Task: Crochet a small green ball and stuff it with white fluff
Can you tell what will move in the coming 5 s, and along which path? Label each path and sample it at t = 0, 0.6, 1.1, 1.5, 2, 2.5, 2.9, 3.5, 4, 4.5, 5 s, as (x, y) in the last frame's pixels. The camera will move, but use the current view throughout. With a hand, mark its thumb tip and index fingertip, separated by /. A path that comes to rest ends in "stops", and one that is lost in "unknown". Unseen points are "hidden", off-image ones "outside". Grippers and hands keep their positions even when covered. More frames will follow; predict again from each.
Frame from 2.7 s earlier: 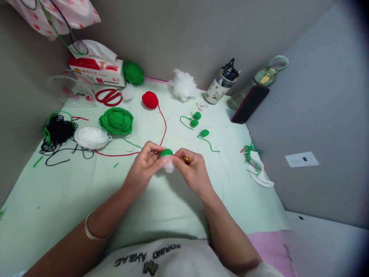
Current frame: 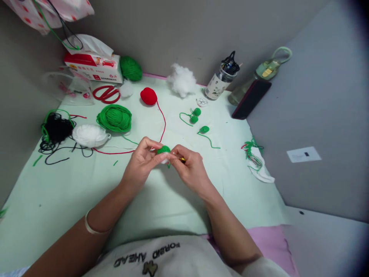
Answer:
small green crochet ball with yarn tail: (164, 151) (165, 150) (162, 150) (164, 150) (159, 152) (166, 147) (160, 151) (163, 147) (160, 149) (151, 145) (155, 148)
yellow-handled crochet hook: (182, 159) (182, 159) (183, 160) (184, 158) (176, 164) (187, 156) (180, 160) (183, 158) (177, 162) (184, 149) (179, 176)
small tuft of white fluff: (165, 160) (163, 156) (164, 155) (165, 155) (159, 158) (166, 153) (162, 156) (163, 152) (161, 154) (153, 149) (156, 153)
left hand: (169, 153)/(160, 149) (164, 149)/(159, 149) (167, 152)/(158, 150) (166, 152)/(159, 149) (161, 152)/(154, 150) (167, 155)/(161, 147) (165, 152)/(157, 149) (166, 151)/(164, 143) (166, 151)/(165, 147) (157, 145)/(157, 140) (159, 151)/(162, 147)
right hand: (167, 156)/(171, 164) (164, 153)/(172, 163) (165, 154)/(168, 165) (165, 153)/(171, 163) (161, 160)/(164, 168) (166, 150)/(173, 161) (163, 152)/(166, 166) (165, 149)/(168, 162) (163, 153)/(170, 166) (179, 147)/(169, 141) (167, 157)/(157, 166)

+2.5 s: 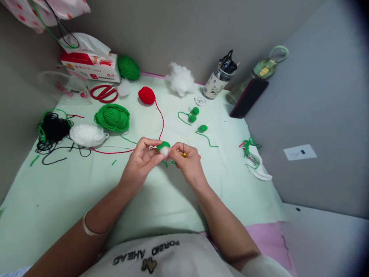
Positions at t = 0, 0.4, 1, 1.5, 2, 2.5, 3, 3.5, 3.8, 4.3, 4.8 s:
small green crochet ball with yarn tail: (164, 146) (158, 149) (161, 146) (158, 148) (149, 144) (153, 147) (154, 147) (156, 148) (157, 148) (156, 149) (155, 146)
yellow-handled crochet hook: (184, 155) (178, 159) (181, 156) (175, 161) (182, 148) (177, 174) (177, 169) (179, 169) (180, 167) (163, 166) (176, 175)
small tuft of white fluff: (164, 152) (160, 155) (161, 151) (159, 153) (150, 148) (154, 152) (156, 153) hidden hidden hidden hidden
left hand: (164, 153)/(159, 146) (163, 151)/(155, 148) (164, 150)/(162, 142) (164, 149)/(163, 146) (155, 144)/(155, 139) (157, 150)/(160, 146) (156, 151)/(160, 146) (157, 151)/(160, 144) (158, 151)/(160, 143) (157, 150)/(163, 150) (157, 149)/(161, 142)
right hand: (164, 149)/(171, 159) (161, 151)/(164, 165) (163, 147)/(166, 160) (161, 152)/(168, 165) (176, 145)/(167, 140) (165, 156)/(155, 165) (164, 156)/(158, 165) (165, 155)/(161, 164) (166, 155)/(163, 159) (160, 163)/(157, 170) (162, 159)/(158, 168)

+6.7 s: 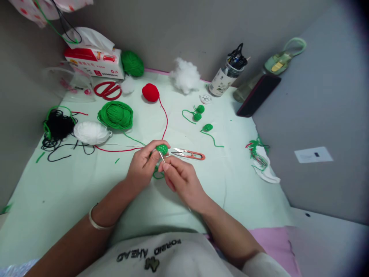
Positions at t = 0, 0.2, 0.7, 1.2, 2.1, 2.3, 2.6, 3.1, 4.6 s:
small green crochet ball with yarn tail: (162, 149) (153, 141) (161, 144) (167, 147) (164, 149) (168, 148) (160, 148) stops
yellow-handled crochet hook: (172, 178) (174, 203) (190, 150) (184, 155) (181, 159) (185, 157) (176, 161) (175, 168) (180, 172)
left hand: (161, 149)/(169, 148) (154, 143)/(161, 139) (165, 148)/(162, 139) (168, 151)/(166, 143) (168, 150)/(166, 146) (171, 153)/(168, 146) (166, 150)/(161, 143) (165, 149)/(159, 142) (159, 151)/(160, 143)
right hand: (163, 163)/(164, 175) (156, 185)/(154, 201) (179, 144)/(177, 147) (168, 149)/(175, 161) (166, 154)/(168, 165) (168, 150)/(172, 163) (171, 152)/(166, 163) (167, 155)/(164, 167) (168, 158)/(163, 169)

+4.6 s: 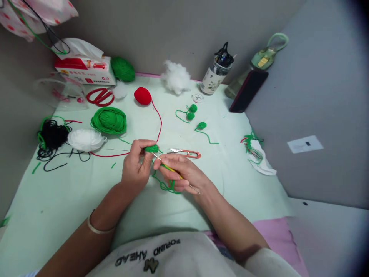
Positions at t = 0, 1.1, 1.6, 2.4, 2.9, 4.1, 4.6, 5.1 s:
yellow-handled crochet hook: (172, 171) hidden (184, 191) stops
small tuft of white fluff: hidden (149, 160) (152, 156) (156, 157) (157, 153) (160, 160) (159, 155) (155, 156)
left hand: (153, 152)/(153, 144) (150, 147)/(148, 142) (152, 148)/(150, 145) (161, 152)/(155, 148) (159, 149)/(155, 149) (157, 149)/(151, 148) (161, 150)/(156, 151) (162, 153)/(158, 149)
right hand: (160, 158)/(155, 169) (152, 161)/(152, 168) (158, 151)/(161, 154) (161, 159)/(163, 169) (158, 154)/(161, 162) (162, 157)/(168, 160) (160, 154)/(165, 163) (159, 159)/(159, 169)

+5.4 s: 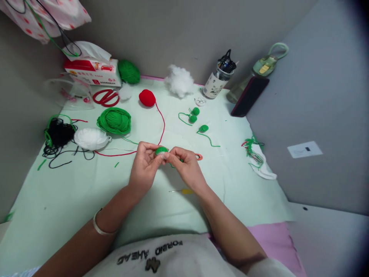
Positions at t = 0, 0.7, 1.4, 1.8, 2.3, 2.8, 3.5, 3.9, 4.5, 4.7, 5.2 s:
small green crochet ball with yarn tail: (161, 151) (158, 153) (158, 153) (158, 150) (153, 144) (158, 149) (158, 148) (158, 149) (160, 149) (161, 149) (165, 153)
yellow-handled crochet hook: (187, 191) hidden hidden hidden (181, 191) (187, 194) (182, 172) (182, 175) (181, 173) (184, 173) (173, 177)
left hand: (168, 153)/(157, 148) (164, 152)/(156, 152) (166, 153)/(155, 151) (164, 150)/(155, 147) (158, 147)/(155, 138) (165, 153)/(160, 144) (163, 152)/(160, 143) (163, 154)/(159, 144) (164, 154)/(162, 145) (165, 153)/(163, 145) (167, 154)/(168, 150)
right hand: (163, 150)/(167, 164) (162, 162)/(162, 170) (165, 160)/(163, 169) (163, 160)/(163, 167) (190, 190)/(185, 195) (171, 174)/(167, 180) (168, 157)/(168, 164) (165, 159)/(168, 166) (166, 158)/(164, 164) (168, 156)/(166, 162) (165, 162)/(165, 173)

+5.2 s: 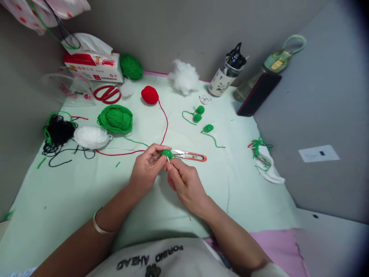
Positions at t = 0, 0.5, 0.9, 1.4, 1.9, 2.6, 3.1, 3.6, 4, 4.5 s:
small green crochet ball with yarn tail: (167, 155) (163, 152) (162, 152) (164, 154) (165, 155) (159, 150) (163, 151) (165, 154) (163, 153) (150, 143)
yellow-handled crochet hook: (176, 182) (190, 180) (188, 185) (188, 182) (190, 179) (187, 202) (187, 185) (182, 189) (187, 186) (185, 217)
left hand: (170, 155)/(170, 151) (166, 155)/(167, 146) (166, 156)/(161, 148) (165, 157)/(162, 150) (166, 158)/(165, 153) (164, 152)/(165, 144) (167, 152)/(160, 146) (170, 156)/(162, 151) (166, 155)/(164, 149) (153, 145)/(151, 138)
right hand: (168, 164)/(167, 177) (170, 162)/(169, 170) (168, 162)/(168, 175) (169, 161)/(170, 173) (171, 159)/(170, 170) (162, 182)/(161, 196) (170, 159)/(169, 171) (170, 160)/(169, 171) (168, 162)/(166, 173) (156, 208)/(156, 224)

